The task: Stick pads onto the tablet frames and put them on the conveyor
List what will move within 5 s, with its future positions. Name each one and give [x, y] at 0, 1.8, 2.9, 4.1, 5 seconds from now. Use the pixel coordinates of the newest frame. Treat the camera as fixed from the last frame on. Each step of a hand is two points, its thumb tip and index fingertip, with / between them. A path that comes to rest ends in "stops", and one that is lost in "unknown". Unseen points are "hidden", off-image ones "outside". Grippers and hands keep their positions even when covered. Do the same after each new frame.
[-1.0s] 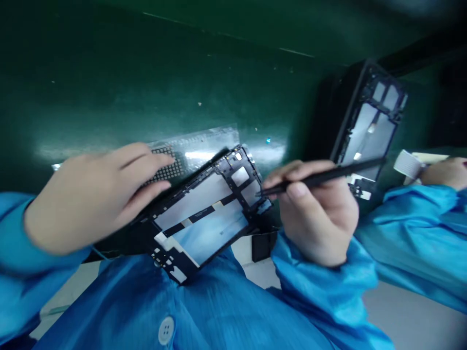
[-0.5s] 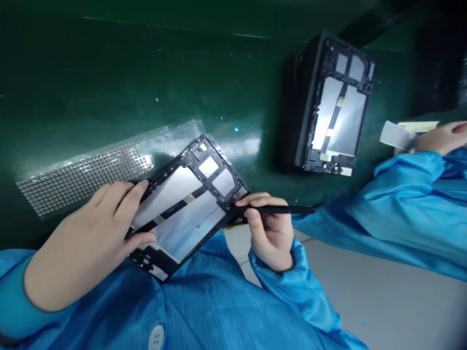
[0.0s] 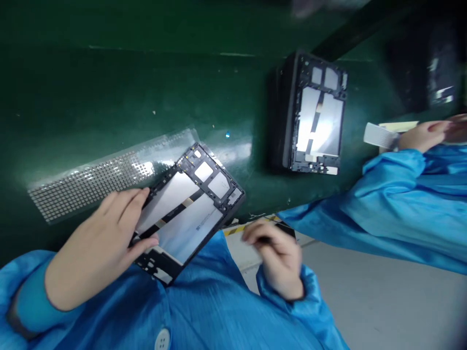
black tweezers: [267, 240] [386, 213] [164, 142] [166, 145] [170, 207]
black tablet frame: hidden [283, 183] [165, 222] stops
left hand: [161, 237]/[156, 191] [242, 180]/[244, 140] [141, 172]/[149, 172] [146, 172]/[152, 170] [145, 172]/[153, 171]
right hand: [243, 237]/[237, 243] [379, 198]/[340, 195] [145, 160]/[147, 159] [152, 162]/[152, 161] [151, 214]/[141, 209]

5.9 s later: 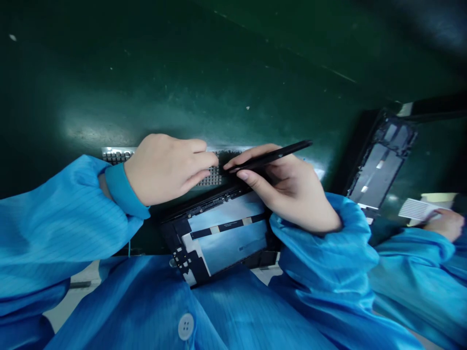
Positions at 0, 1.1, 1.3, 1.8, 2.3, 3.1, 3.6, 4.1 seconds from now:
black tweezers: [269, 157] [301, 209] [274, 165] [263, 165] [316, 199] [264, 169] [357, 210] [325, 259]
black tablet frame: [223, 233] [223, 233] [223, 233] [223, 233] [223, 233] [223, 233] [223, 233] [235, 223]
left hand: [204, 167]/[204, 168] [203, 166]/[206, 163] [203, 166]/[206, 163] [202, 165]/[205, 163] [203, 165]/[205, 162] [203, 166]/[207, 163] [208, 174]/[212, 158] [214, 235]/[201, 179]
right hand: [232, 174]/[226, 167] [257, 196]/[262, 188] [240, 178]/[234, 172] [233, 176]/[229, 175] [275, 190]/[278, 186] [232, 181]/[225, 177] [323, 211]/[310, 204] [293, 247]/[296, 245]

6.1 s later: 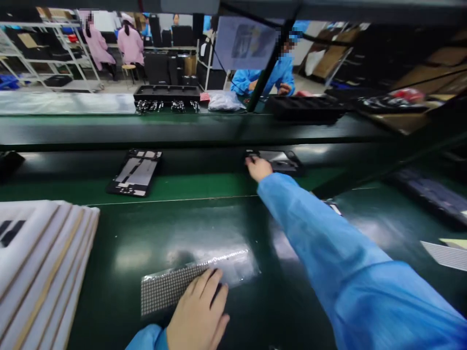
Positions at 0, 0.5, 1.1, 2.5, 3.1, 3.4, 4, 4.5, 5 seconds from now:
black tweezers: hidden hidden [362, 337] [252, 313] [248, 346] [231, 251] [250, 266] [257, 345] [232, 254]
black tablet frame: [274, 161] [272, 214] outside outside stops
left hand: [230, 309]/[229, 286] [252, 300]/[252, 281] outside [210, 273]/[212, 270] [208, 271]/[212, 268] stops

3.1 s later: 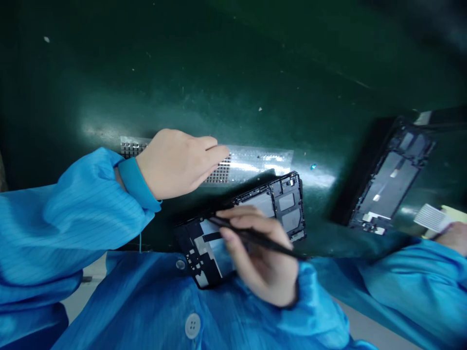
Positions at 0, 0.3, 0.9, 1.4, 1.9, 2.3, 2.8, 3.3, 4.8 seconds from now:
black tweezers: [255, 238] [280, 135] [328, 161] [266, 239] [278, 141] [282, 138] [315, 217] [326, 178] [346, 202]
left hand: [211, 160]/[212, 159] [211, 160]/[212, 156] [210, 160]/[213, 156] [209, 160]/[214, 156] [210, 160]/[212, 157] [211, 160]/[213, 157] [211, 158]/[216, 152] stops
right hand: [223, 223]/[231, 217] [250, 150]/[247, 142] [265, 171]/[266, 160] [229, 226]/[231, 220] [243, 157]/[240, 151] [242, 153]/[240, 148] [278, 205]/[289, 202] [263, 179]/[266, 170] [275, 186]/[279, 179]

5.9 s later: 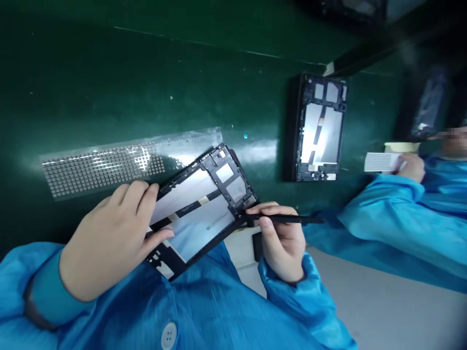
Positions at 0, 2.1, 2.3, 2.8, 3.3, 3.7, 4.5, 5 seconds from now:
black tweezers: [282, 218] hidden outside [325, 34] [263, 159] [190, 136] [195, 216] [202, 161]
black tablet frame: [197, 209] outside outside outside outside hidden hidden hidden
black tablet frame: hidden hidden outside [242, 48] [204, 158] [183, 216] stops
left hand: [174, 229]/[163, 191] [180, 198]/[187, 204] unknown

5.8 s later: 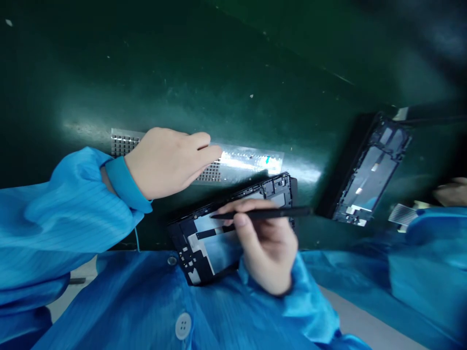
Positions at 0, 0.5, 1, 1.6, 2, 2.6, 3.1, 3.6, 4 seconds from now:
black tweezers: [263, 213] [254, 241] [269, 158] [311, 206] [301, 218] [266, 163] [323, 201] [310, 207] [262, 171]
right hand: [240, 208]/[239, 202] [226, 221]/[226, 213] [234, 169]/[228, 165] [285, 197]/[287, 191] [262, 204]/[266, 198] [235, 172]/[226, 170] [289, 191]/[291, 186] [271, 198]/[275, 192] [234, 178]/[228, 174]

